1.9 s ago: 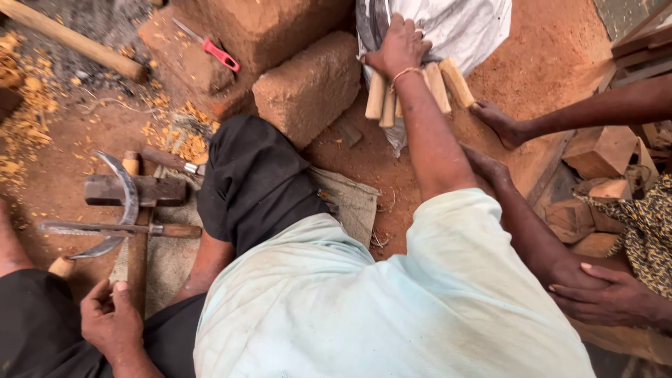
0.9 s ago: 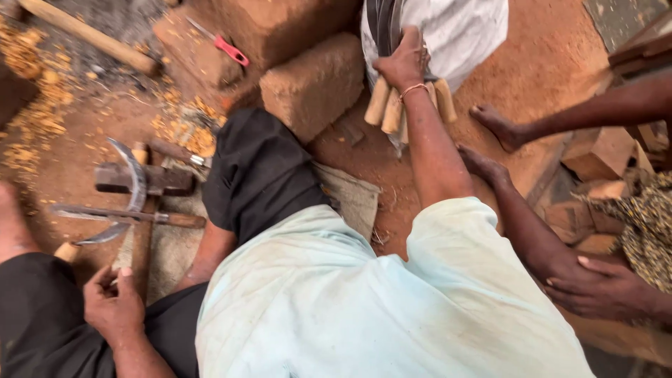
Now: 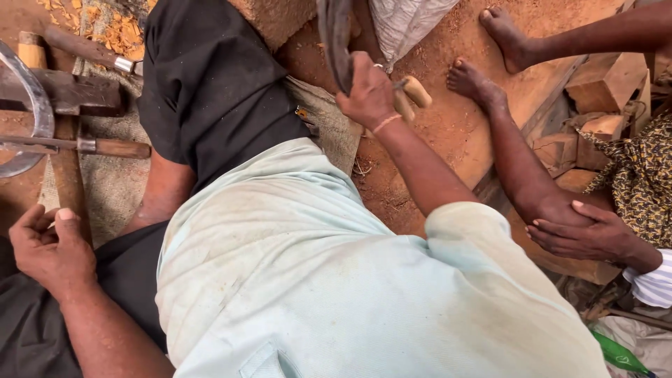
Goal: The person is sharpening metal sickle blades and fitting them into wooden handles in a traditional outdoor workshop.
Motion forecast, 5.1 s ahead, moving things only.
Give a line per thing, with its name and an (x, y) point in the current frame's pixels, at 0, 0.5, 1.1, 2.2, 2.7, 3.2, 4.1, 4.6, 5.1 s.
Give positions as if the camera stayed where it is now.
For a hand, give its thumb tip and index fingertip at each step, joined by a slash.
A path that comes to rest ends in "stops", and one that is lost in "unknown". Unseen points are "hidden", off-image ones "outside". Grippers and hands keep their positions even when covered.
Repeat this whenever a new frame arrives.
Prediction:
bunch of wooden-handled sickles: (355, 63) (343, 29) (333, 38) (314, 31) stops
dark curved sickle with wooden handle: hidden hidden hidden (314, 50) (329, 52) (195, 137) (231, 129) (320, 30) (310, 57)
left hand: (68, 224)/(48, 217) (74, 228)/(52, 224) (80, 226)/(57, 224) (120, 205)/(97, 198) (130, 205)/(112, 189) (167, 191)/(184, 157) (167, 161)/(186, 154) (172, 166)/(185, 153) (108, 196)/(122, 179)
right hand: (345, 86)/(356, 59) (327, 49)/(341, 9) (323, 75)/(343, 51) (308, 76)/(321, 57) (333, 76)/(318, 71) (222, 124)/(233, 158) (226, 123)/(221, 148) (347, 4)/(350, 1) (325, 0)/(342, 4)

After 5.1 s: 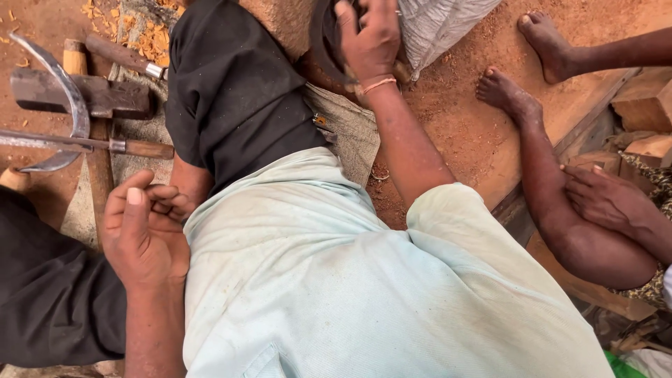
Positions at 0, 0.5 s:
dark curved sickle with wooden handle: (328, 58) (316, 65)
right hand: (344, 2)/(361, 5) outside

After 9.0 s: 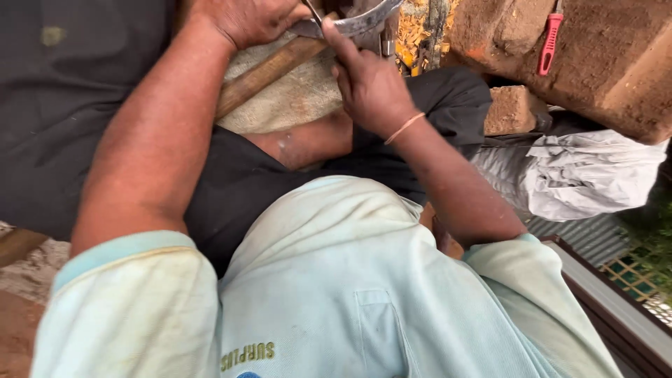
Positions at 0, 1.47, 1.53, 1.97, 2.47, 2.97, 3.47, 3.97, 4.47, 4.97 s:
shiny curved sickle with wooden handle: (341, 27) (336, 16) (336, 15) (331, 24) (344, 30) (342, 34) (337, 59) (323, 49) stops
metal file with wooden handle: (319, 21) (321, 14) (333, 33) (360, 26) (337, 40) (308, 12) (474, 108) (467, 98) (466, 93) (456, 94)
right hand: (345, 77)/(336, 29) (344, 67)/(336, 17) (363, 100)/(355, 51) (376, 75)/(374, 17) (364, 92)/(351, 45) (330, 65)/(320, 19) (444, 144)/(464, 123) (447, 129)/(454, 105) (449, 120)/(453, 96) (446, 122)/(447, 98)

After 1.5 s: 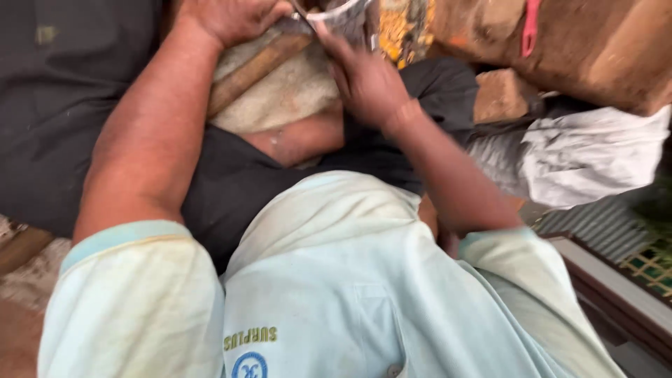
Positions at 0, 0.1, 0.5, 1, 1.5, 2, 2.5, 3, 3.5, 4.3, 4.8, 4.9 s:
shiny curved sickle with wooden handle: (326, 22) (326, 22) (320, 30) (335, 36) (332, 39) (329, 64) (314, 55) stops
metal file with wooden handle: (308, 21) (321, 39) (344, 31) (325, 45) (296, 20) (466, 105) (459, 95) (457, 91) (448, 93) stops
right hand: (333, 71)/(322, 23) (354, 102)/(343, 55) (363, 77)/(357, 21) (354, 95)/(339, 49) (321, 70)/(308, 26) (438, 142)/(457, 120) (440, 127)/(447, 103) (441, 118)/(445, 94) (439, 120)/(439, 97) (442, 120)/(440, 100) (441, 118)/(438, 97) (440, 117)/(439, 94)

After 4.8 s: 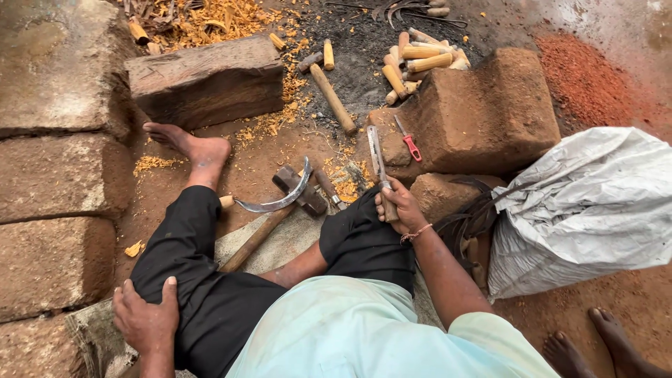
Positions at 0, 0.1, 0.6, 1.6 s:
left hand: (172, 282)/(124, 284) (173, 284)/(125, 285) (174, 285)/(127, 288) (270, 321)/(277, 299)

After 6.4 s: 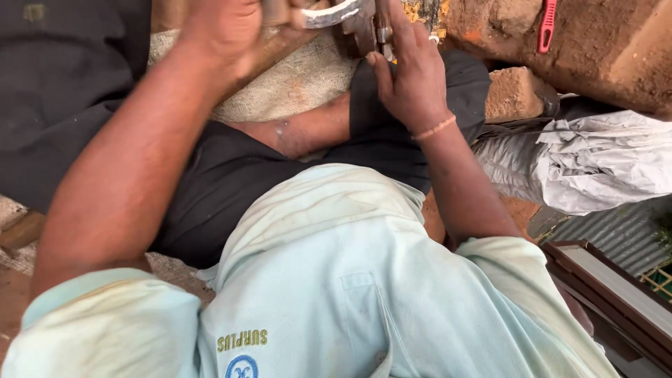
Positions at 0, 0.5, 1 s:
shiny curved sickle with wooden handle: (320, 17) (306, 13) (295, 10)
metal file with wooden handle: (382, 19) (367, 9) (338, 1)
right hand: (372, 54)/(391, 4) (378, 49)/outside (352, 57)/(338, 0)

